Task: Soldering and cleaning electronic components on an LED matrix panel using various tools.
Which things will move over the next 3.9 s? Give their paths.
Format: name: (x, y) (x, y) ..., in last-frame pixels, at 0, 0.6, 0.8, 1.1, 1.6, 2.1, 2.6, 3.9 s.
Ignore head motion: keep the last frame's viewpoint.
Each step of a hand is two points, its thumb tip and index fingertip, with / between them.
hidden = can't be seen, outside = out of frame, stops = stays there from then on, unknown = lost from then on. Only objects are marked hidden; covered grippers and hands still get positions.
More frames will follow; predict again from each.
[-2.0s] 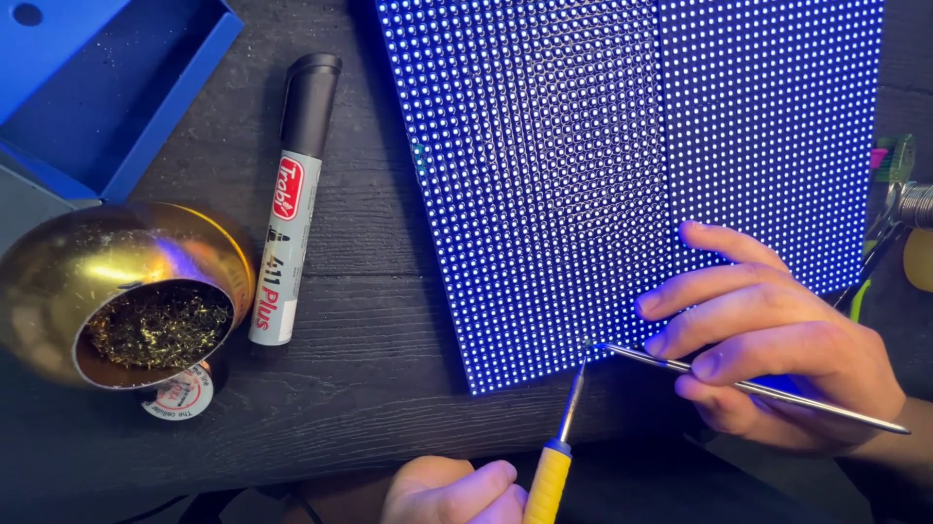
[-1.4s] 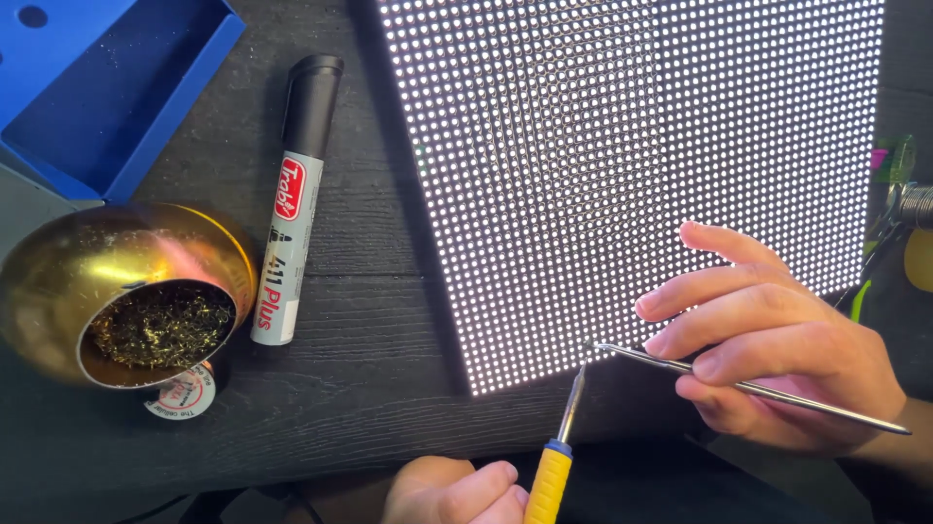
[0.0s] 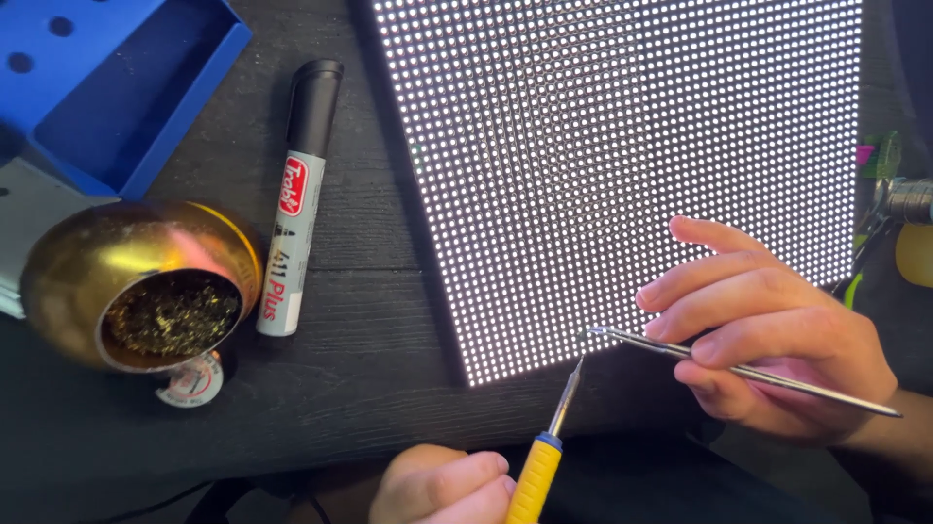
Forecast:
blue and yellow soldering iron: (535, 477) (334, 470) outside outside outside outside stops
silver tweezers: (746, 373) (737, 288) (729, 213) (742, 350) (743, 469) (904, 410) outside (910, 333)
green toothbrush: (862, 250) (862, 250) (862, 250) (862, 250) (862, 250) (862, 250) (862, 250) (658, 441)
left hand: (508, 477)/(512, 480) outside unknown
right hand: (691, 380)/(700, 362) (788, 404)/(769, 380) (780, 308)/(732, 288) outside/(819, 488) outside outside outside outside

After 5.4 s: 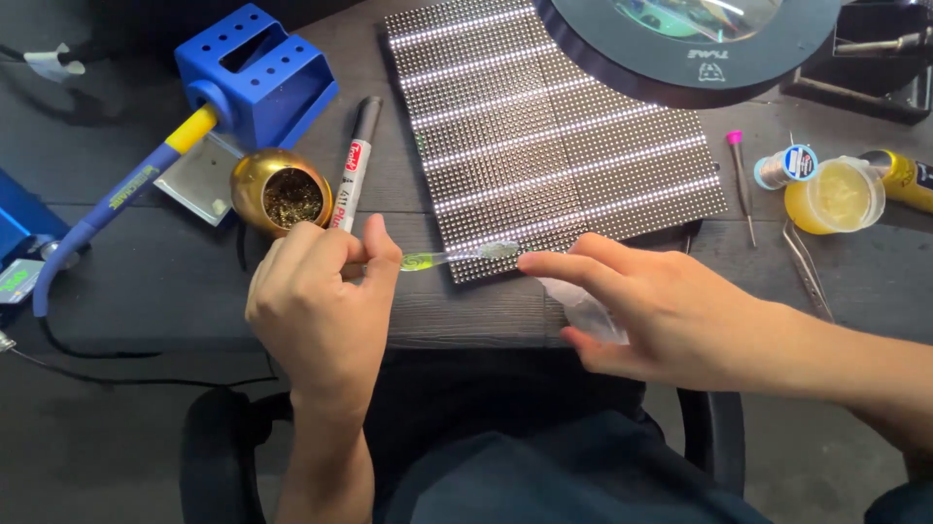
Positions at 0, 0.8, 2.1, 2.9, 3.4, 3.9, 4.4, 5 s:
green toothbrush: (413, 263) (410, 266) (430, 263) (449, 266) (445, 267) (416, 277) (447, 276) (452, 272)
clear spray bottle: (595, 309) (771, 269) hidden hidden hidden hidden hidden hidden
left hand: (370, 224)/(358, 271) (397, 207)/(380, 259) (416, 179)/(408, 239) (426, 198)/(427, 249) (420, 197)/(422, 246) (382, 214)/(389, 268) (439, 208)/(427, 255) (431, 209)/(431, 256)
right hand: (572, 340)/(528, 263) (734, 272)/(748, 195) (680, 351)/(708, 283) (565, 264)/(572, 197) stops

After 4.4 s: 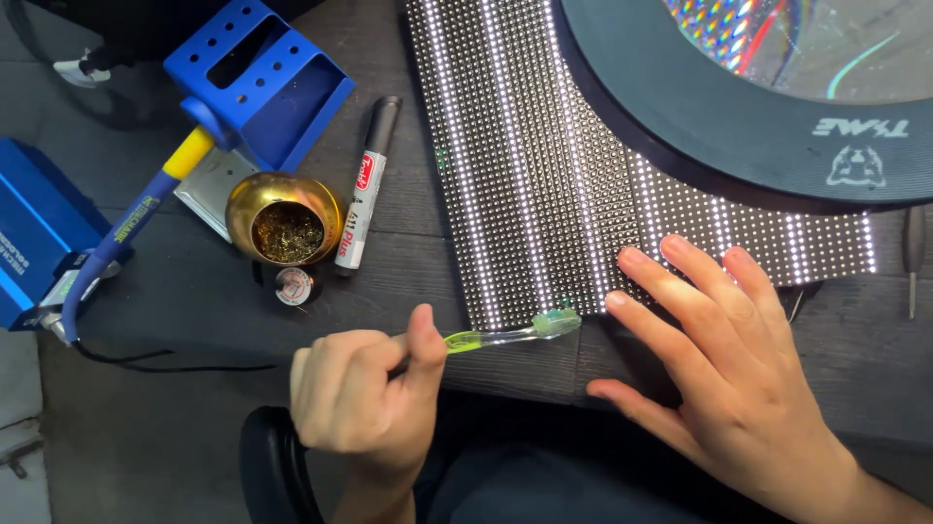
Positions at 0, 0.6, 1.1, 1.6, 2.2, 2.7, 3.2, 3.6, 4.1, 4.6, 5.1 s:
green toothbrush: (459, 342) (470, 328) (485, 316) (481, 310) (479, 310) (479, 313) (476, 319) (478, 325) (501, 320) (488, 317) (485, 324)
left hand: (423, 310)/(410, 360) (419, 303)/(419, 354) (431, 303)/(431, 353) (422, 302)/(429, 345) (419, 298)/(429, 346) (416, 296)/(429, 346) (406, 298)/(419, 354) (408, 307)/(417, 364) (439, 303)/(440, 359) (420, 300)/(433, 358) (416, 303)/(428, 362)
right hand: (593, 384)/(615, 303) (601, 375)/(620, 293) (607, 359)/(628, 282) (608, 362)/(627, 285) (608, 363)/(632, 285) (608, 359)/(631, 284) (613, 357)/(637, 281) (614, 359)/(636, 280) (616, 363)/(639, 284) (618, 366)/(640, 285) (624, 365)/(647, 287)

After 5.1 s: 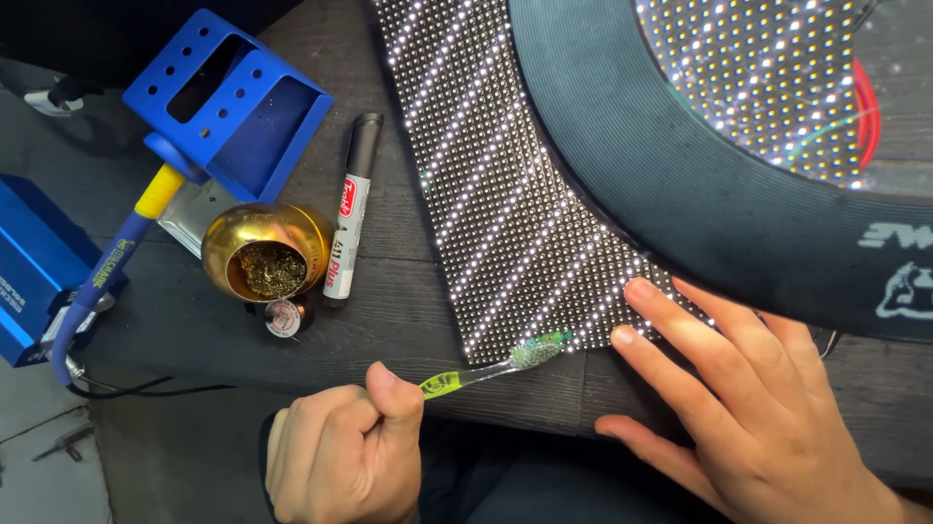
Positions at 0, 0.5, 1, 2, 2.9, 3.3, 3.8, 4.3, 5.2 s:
silver tweezers: hidden hidden hidden outside outside outside outside outside (396, 379)
green toothbrush: (437, 386) (401, 402) (294, 346) (362, 254) stops
small jar of yellow flux: hidden hidden hidden hidden outside outside (705, 489) (641, 451) (673, 408)
left hand: (365, 360)/(383, 421) (325, 377)/(343, 436) (255, 422)/(242, 429) (409, 420)/(420, 422) outside outside outside outside (470, 377)/(461, 369)
right hand: (602, 418)/(624, 337) (601, 420)/(620, 341) (573, 463)/(591, 371) unknown

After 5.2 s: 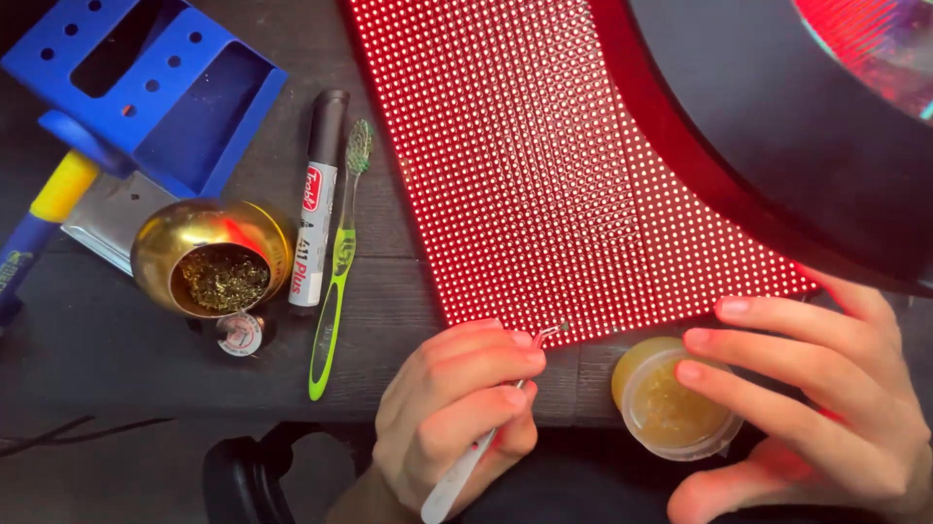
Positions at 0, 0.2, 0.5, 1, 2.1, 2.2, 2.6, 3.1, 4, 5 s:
silver tweezers: (487, 434) (491, 421) (497, 413) (497, 407) (490, 404) (490, 404) (489, 404) (490, 407) outside outside
left hand: (528, 407)/(516, 398) (527, 394)/(517, 392) (530, 390)/(520, 388) (531, 387)/(522, 385) (525, 389)/(519, 384) (524, 386)/(519, 384) (522, 380)/(520, 386) (528, 392)/(522, 390) outside (469, 492)/(463, 470)
right hand: (672, 518)/(691, 368) (662, 505)/(688, 353) (650, 489)/(690, 345) (648, 482)/(685, 340) (652, 486)/(677, 339) (650, 484)/(676, 340) (653, 487)/(677, 340) (657, 493)/(677, 342) (821, 467)/(750, 375) (918, 324)/(920, 285)

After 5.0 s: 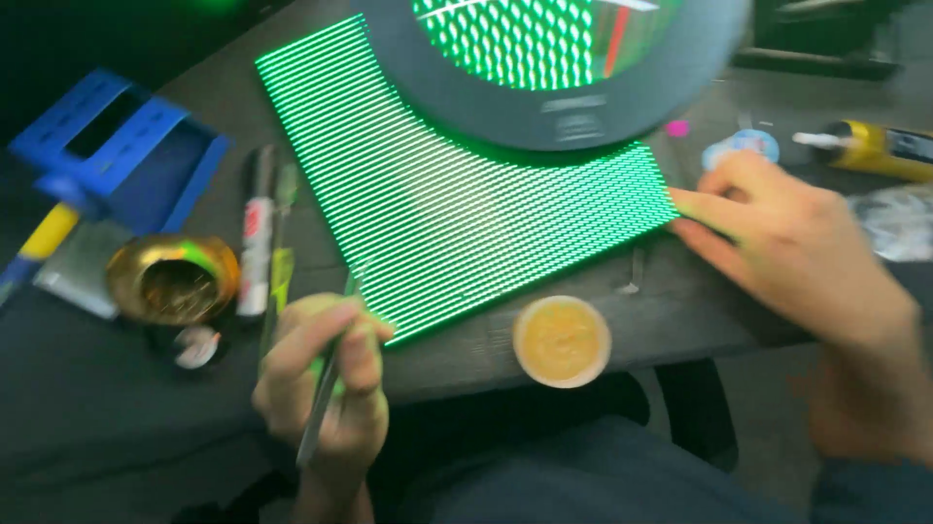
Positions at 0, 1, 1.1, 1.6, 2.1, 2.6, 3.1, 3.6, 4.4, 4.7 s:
silver tweezers: (329, 371) (329, 352) (330, 348) (356, 307) (369, 304) (379, 301) (381, 301) (382, 302) stops
black curved tweezers: (639, 262) (600, 250) (582, 259) (521, 210) (558, 238) (545, 264) (525, 253) (519, 251) (547, 267) (552, 271)
left hand: (356, 333)/(351, 320) (363, 317)/(366, 295) (358, 315)/(366, 297) (372, 274)/(388, 273) (382, 276)/(399, 271) (390, 281)/(406, 275) (398, 277)/(409, 274) stops
right hand: (690, 229)/(680, 201) (608, 253)/(572, 225) (564, 298)/(546, 234) (547, 209)/(508, 221) (558, 249)/(529, 223) (516, 288)/(491, 254) (490, 277)/(469, 244) (487, 272)/(463, 245) (510, 289)/(477, 254) (511, 293)/(480, 262)

